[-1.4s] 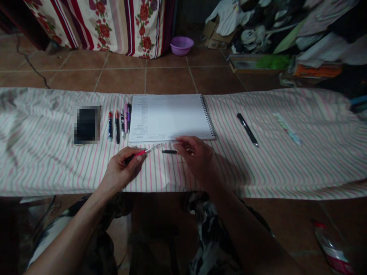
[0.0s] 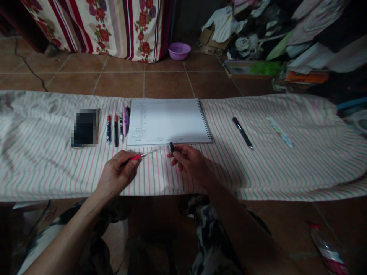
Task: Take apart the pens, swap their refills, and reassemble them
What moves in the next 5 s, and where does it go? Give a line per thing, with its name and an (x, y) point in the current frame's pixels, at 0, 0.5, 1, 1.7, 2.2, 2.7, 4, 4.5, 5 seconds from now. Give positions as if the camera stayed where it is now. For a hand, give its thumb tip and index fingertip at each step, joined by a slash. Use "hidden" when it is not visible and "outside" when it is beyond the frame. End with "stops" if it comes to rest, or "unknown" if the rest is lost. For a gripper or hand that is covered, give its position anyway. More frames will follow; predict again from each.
black pen grip barrel: (172, 148) (169, 151) (168, 151) (165, 152) (165, 152) (165, 153) stops

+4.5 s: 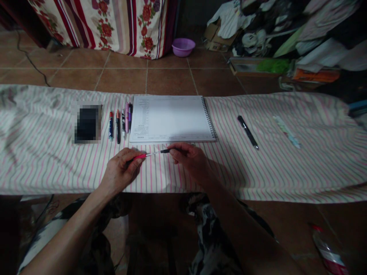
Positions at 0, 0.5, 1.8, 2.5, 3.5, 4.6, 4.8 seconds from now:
pink and black pen body with refill: (140, 157) (141, 157) (151, 155) (157, 152) (160, 152) stops
black pen grip barrel: (167, 151) (165, 152) (166, 154) (172, 150) stops
left hand: (141, 159)/(145, 156) (142, 161)/(146, 156) (152, 159)/(156, 154) (158, 154)/(161, 152) (159, 154)/(161, 148) (159, 154)/(161, 151) (159, 154)/(162, 152)

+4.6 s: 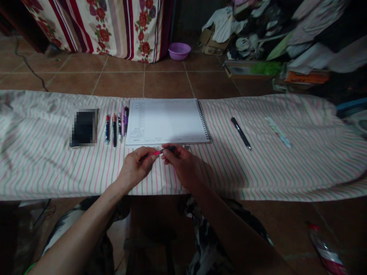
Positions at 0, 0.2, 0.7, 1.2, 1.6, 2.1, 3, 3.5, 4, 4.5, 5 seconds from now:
right hand: (164, 150)/(163, 148) (163, 151)/(163, 150) (162, 150)/(167, 157) (162, 150)/(166, 157) (158, 153)/(165, 159) (161, 150)/(159, 146) (163, 150)/(161, 144) (163, 149)/(162, 146) (161, 150)/(162, 152) (162, 150)/(161, 149) (165, 148)/(162, 142)

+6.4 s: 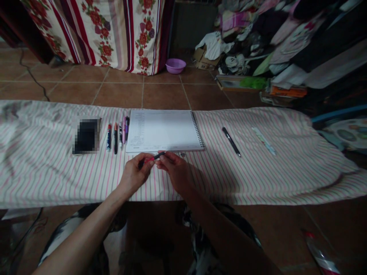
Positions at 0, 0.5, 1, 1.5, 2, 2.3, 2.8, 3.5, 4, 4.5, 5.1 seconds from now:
left hand: (154, 161)/(153, 159) (154, 162)/(154, 161) (155, 162)/(154, 163) (155, 163)/(155, 163) (152, 161)/(153, 159) (153, 163)/(154, 167) (154, 164)/(155, 162) (154, 164)/(155, 168) (153, 165)/(154, 165) unknown

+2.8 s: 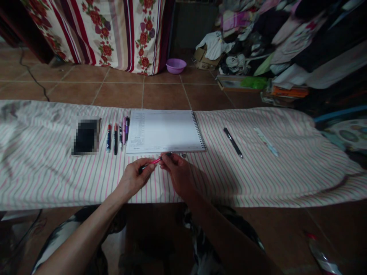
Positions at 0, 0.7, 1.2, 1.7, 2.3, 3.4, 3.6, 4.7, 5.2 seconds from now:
small silver pen tip cone: (184, 155) (184, 155) (184, 155) (184, 155) (184, 155) (185, 155) (184, 156) (178, 153) (174, 156)
right hand: (163, 156)/(162, 157) (162, 156)/(160, 158) (162, 156)/(159, 158) (163, 156)/(159, 157) (163, 156)/(159, 157) (186, 155)/(184, 153) (186, 158)/(183, 154) (181, 155)/(177, 153) (176, 157)/(172, 155)

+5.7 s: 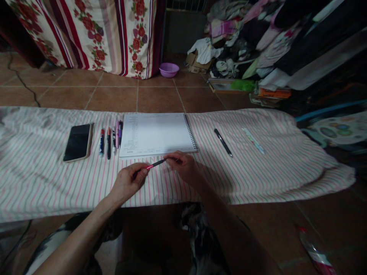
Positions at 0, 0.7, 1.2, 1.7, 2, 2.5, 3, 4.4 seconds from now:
pink and black pen body with refill: (148, 167) (148, 168) (147, 168) (147, 169) (147, 168) (144, 161) (132, 158) (129, 162)
black pen grip barrel: (158, 163) (158, 164) (158, 165) (158, 166) (158, 166) (159, 159) (149, 159) (149, 160)
small silver pen tip cone: (165, 159) (165, 161) (165, 162) (165, 164) (164, 164) hidden hidden (156, 159)
right hand: (168, 160)/(163, 159) (167, 162)/(163, 160) (167, 163)/(163, 163) (166, 163)/(164, 166) (165, 163)/(165, 167) (163, 157)/(163, 158) (154, 159)/(154, 159) (156, 159)/(154, 158)

